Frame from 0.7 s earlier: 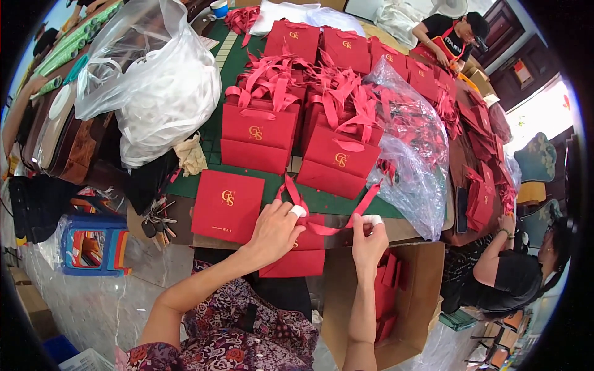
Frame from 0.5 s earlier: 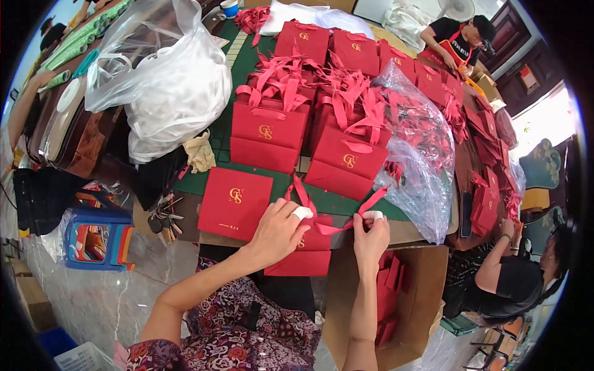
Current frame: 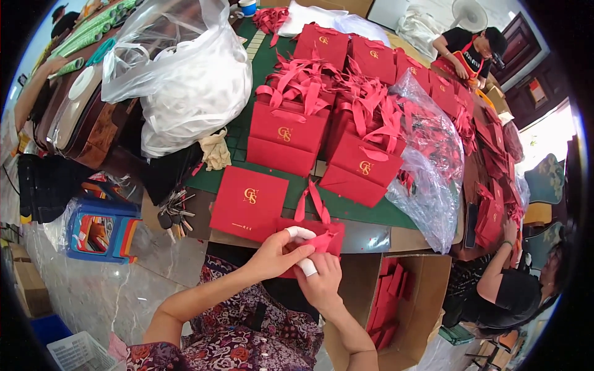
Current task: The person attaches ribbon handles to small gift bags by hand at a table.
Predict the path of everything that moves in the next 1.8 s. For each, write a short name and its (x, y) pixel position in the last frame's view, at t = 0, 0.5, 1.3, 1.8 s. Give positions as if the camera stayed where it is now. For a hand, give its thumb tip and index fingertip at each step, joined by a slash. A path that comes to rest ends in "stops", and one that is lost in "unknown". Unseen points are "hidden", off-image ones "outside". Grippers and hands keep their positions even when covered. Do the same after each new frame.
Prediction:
small red gift bag: (311, 247) (305, 263) stops
red ribbon handle: (320, 242) (314, 256) hidden hidden
left hand: (309, 247)/(314, 238) (304, 254)/(311, 255) (286, 249)/(292, 234) (284, 251)/(292, 240)
right hand: (296, 266)/(300, 257) (325, 252)/(321, 244) (297, 260)/(304, 255) (296, 253)/(303, 253)

